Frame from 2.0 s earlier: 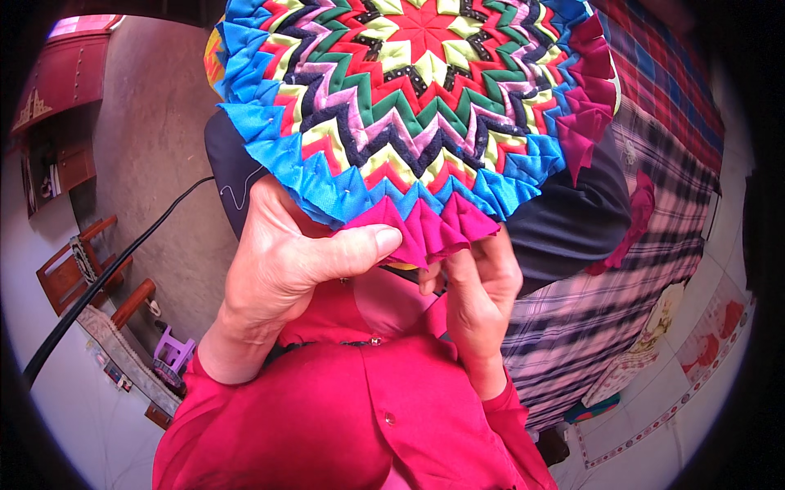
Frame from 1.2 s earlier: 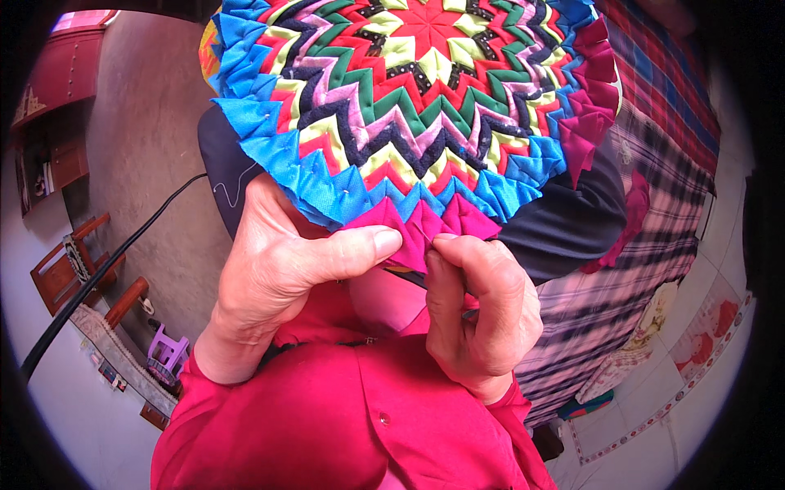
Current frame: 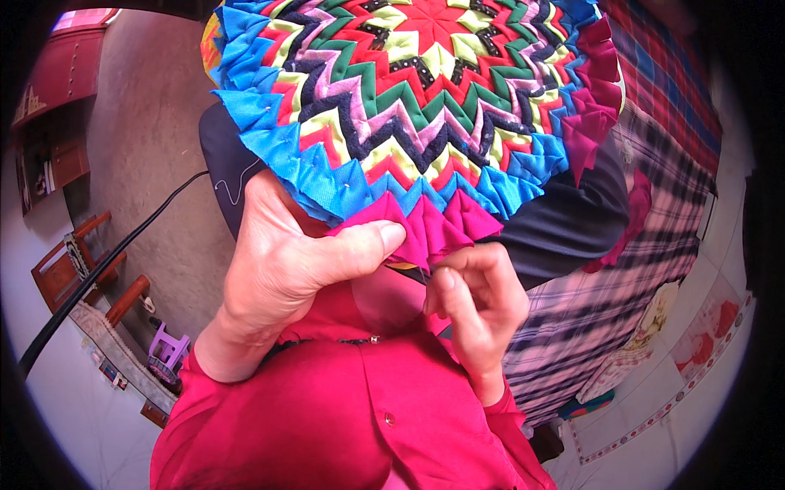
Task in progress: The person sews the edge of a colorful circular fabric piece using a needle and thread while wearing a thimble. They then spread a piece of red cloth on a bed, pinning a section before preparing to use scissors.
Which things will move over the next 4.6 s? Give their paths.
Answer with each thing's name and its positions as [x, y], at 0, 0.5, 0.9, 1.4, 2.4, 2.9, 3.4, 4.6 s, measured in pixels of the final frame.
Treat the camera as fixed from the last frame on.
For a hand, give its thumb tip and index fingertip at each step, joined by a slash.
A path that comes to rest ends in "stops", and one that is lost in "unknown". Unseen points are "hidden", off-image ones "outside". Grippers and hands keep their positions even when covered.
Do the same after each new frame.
colorful circular patchwork fabric: [428, 27] [428, 28] [435, 31] [439, 34] [443, 34] [442, 32] [444, 33] [436, 30]
left hand: [399, 225]/[392, 148] [400, 232]/[389, 139] [402, 239]/[390, 132] [396, 240]/[387, 139] [406, 242]/[402, 145] [402, 239]/[402, 152] [394, 232]/[403, 156] [394, 230]/[406, 178]
right hand: [437, 276]/[444, 261] [431, 256]/[432, 216] [426, 262]/[439, 214] [419, 259]/[436, 213] [422, 332]/[457, 205] [421, 253]/[428, 187] [421, 254]/[436, 185] [417, 251]/[439, 180]

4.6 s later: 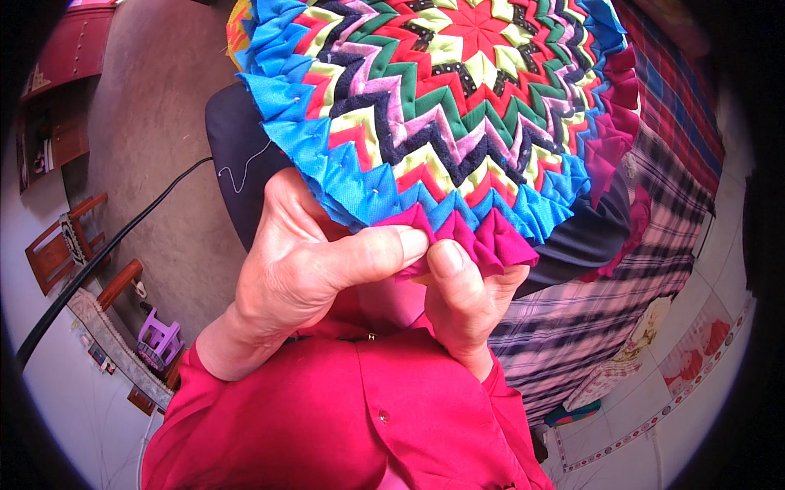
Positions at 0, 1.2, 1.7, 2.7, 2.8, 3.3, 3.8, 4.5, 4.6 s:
colorful circular patchwork fabric: [473, 33] [476, 30] [468, 27] [457, 28] [447, 39] [456, 36] [457, 37] [467, 29] [463, 31]
left hand: [415, 230]/[430, 178] [425, 223]/[433, 200] [396, 206]/[397, 190] [392, 212]/[404, 185] [390, 203]/[400, 177] [402, 206]/[412, 180] [401, 202]/[413, 175] [406, 209]/[421, 186] [406, 209]/[421, 190]
right hand: [434, 252]/[461, 183] [479, 237]/[448, 206] [550, 234]/[537, 213] [401, 237]/[419, 228] [383, 234]/[404, 217] [419, 209]/[420, 208] [398, 220]/[416, 204] [429, 202]/[432, 197] [426, 205]/[427, 201]

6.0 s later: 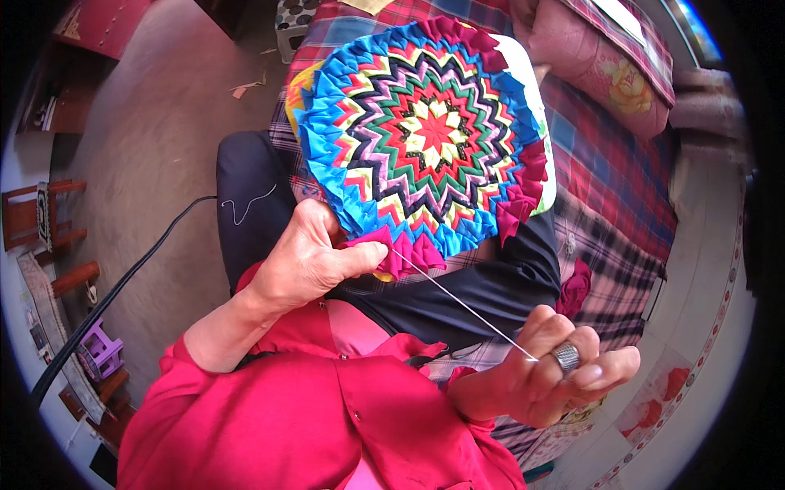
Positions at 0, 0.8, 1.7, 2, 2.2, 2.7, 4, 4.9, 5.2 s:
colorful circular patchwork fabric: [432, 134] [425, 130] [413, 142] [431, 135] [437, 133] [433, 130] [436, 131] [447, 151] [449, 151]
needle with white thread: [521, 350] [535, 304] [459, 299] [462, 325] [451, 278] [417, 272] [395, 259] hidden hidden
left hand: [388, 252]/[398, 230] [375, 249]/[379, 222] [373, 272]/[357, 208] [378, 272]/[375, 221] [385, 262]/[387, 232] [384, 258]/[389, 233] [383, 260]/[387, 235] [392, 272]/[395, 251] [393, 275]/[397, 254]
right hand: [556, 366]/[575, 363] [590, 322]/[584, 311] [588, 338]/[579, 330] [530, 332]/[534, 316] [442, 320]/[467, 308] [407, 300]/[420, 265] [405, 289]/[417, 253] [421, 276]/[416, 257] [416, 279]/[415, 258]

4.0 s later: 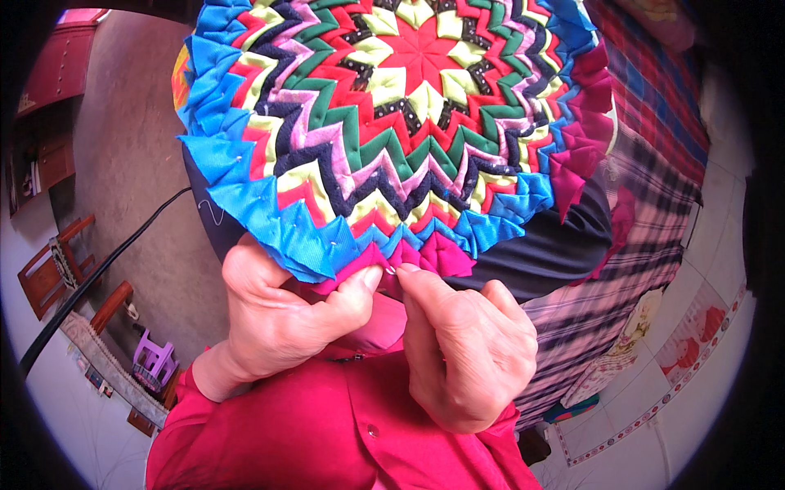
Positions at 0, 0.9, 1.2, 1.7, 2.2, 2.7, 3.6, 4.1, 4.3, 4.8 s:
colorful circular patchwork fabric: [417, 56] [444, 83] [446, 83] [429, 75] [436, 91] [434, 89] [385, 81] [380, 95] [403, 97] [400, 111]
needle with white thread: [392, 269] hidden hidden [406, 271] hidden hidden [387, 280] [386, 293] [387, 295] [392, 302]
left hand: [374, 277]/[373, 241] [392, 285]/[389, 261] [396, 288]/[393, 264] [392, 290]/[385, 265] [397, 298]/[394, 271] [394, 298]/[394, 269] [351, 282]/[358, 251] [359, 287]/[353, 234] [363, 284]/[361, 231] [352, 295]/[350, 257]
right hand: [416, 303]/[422, 262] [436, 281]/[423, 261] [429, 284]/[423, 261] [421, 277]/[415, 257] [414, 281]/[418, 252] [405, 288]/[416, 244] [403, 303]/[402, 289] [412, 259]/[374, 212] [423, 257]/[389, 214] [402, 304]/[404, 233]

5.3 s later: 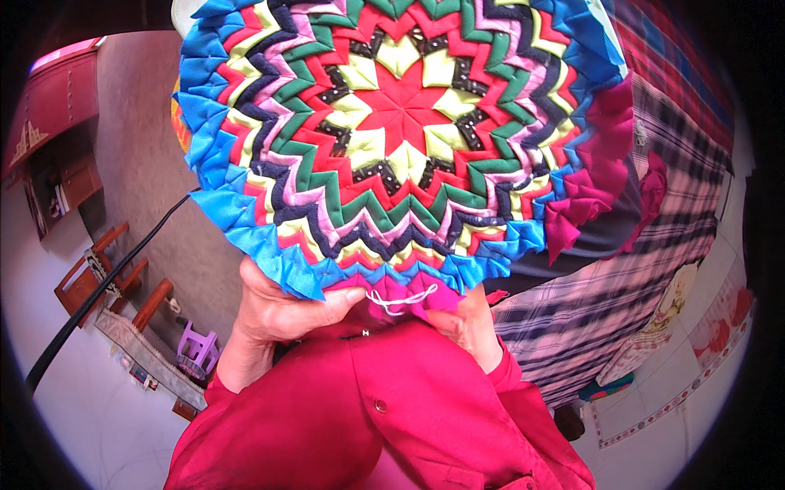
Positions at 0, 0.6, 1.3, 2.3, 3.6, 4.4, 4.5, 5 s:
colorful circular patchwork fabric: [400, 107] [414, 110] [445, 141] [467, 122] [508, 97] [521, 123] [512, 116] [492, 84]
needle with white thread: [396, 303] [398, 299] [412, 317] hidden [487, 316] [481, 332] [490, 347] [493, 408]
left hand: [358, 292]/[350, 250] [361, 284]/[358, 261] [368, 296]/[387, 290] [381, 325]/[393, 287] [333, 284]/[365, 238] [350, 310]/[363, 273] [345, 299]/[361, 265] [333, 276]/[374, 233]
right hand: [411, 279]/[401, 232] [417, 269]/[405, 222] [457, 265]/[424, 236] [417, 271]/[426, 242] [509, 316]/[513, 303] [506, 340]/[524, 336] [509, 360]/[529, 361] [520, 458]/[502, 441]

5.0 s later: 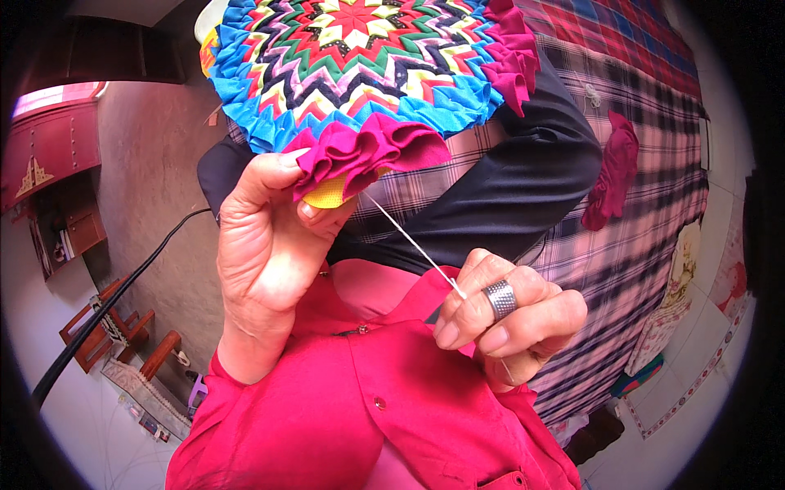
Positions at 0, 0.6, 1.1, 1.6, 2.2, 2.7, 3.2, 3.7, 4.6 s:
colorful circular patchwork fabric: [352, 26] [349, 59] [358, 62] [359, 63] [355, 64] [364, 65] [363, 65] [380, 67] [369, 66]
left hand: [286, 158]/[314, 134] [342, 219]/[343, 218] [340, 226]/[346, 214] [330, 238]/[337, 216] [325, 214]/[335, 215] [320, 226]/[325, 222] stops
right hand: [522, 364]/[484, 334] [437, 246]/[444, 230] [389, 252]/[356, 210] [383, 260]/[335, 222] [378, 272]/[346, 233] [395, 258]/[384, 250] [373, 252]/[373, 213] [387, 268]/[397, 223] [376, 248]/[395, 214]

